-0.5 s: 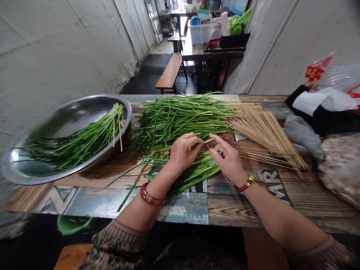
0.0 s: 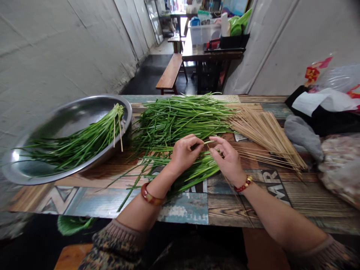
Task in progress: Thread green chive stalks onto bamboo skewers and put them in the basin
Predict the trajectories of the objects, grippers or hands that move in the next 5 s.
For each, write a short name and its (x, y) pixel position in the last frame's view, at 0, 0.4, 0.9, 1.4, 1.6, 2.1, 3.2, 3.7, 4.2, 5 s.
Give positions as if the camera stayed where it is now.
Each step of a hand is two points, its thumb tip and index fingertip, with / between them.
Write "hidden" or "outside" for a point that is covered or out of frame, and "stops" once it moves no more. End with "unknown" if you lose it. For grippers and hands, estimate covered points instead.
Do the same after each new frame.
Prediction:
left hand: (202, 145)/(204, 147) (204, 145)/(205, 149) (204, 149)/(206, 152) (186, 136)/(188, 137) (187, 137)/(187, 138) (187, 140)/(188, 137) (197, 140)/(198, 139) (202, 143)/(205, 143) (203, 144)/(205, 145) (202, 145)/(204, 147)
right hand: (211, 150)/(210, 139) (211, 150)/(210, 140) (211, 150)/(211, 148) (210, 150)/(208, 149) (210, 150)/(208, 149) (210, 150)/(208, 149) (209, 152)/(206, 145) (212, 150)/(206, 144) (211, 150)/(206, 145) (212, 150)/(213, 135)

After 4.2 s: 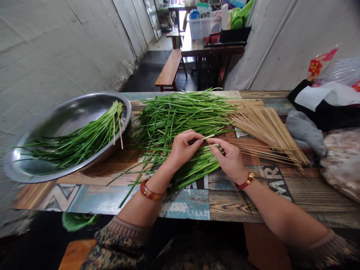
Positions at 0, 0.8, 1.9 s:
right hand: (212, 147)/(206, 141) (213, 147)/(213, 131) (210, 146)/(212, 141)

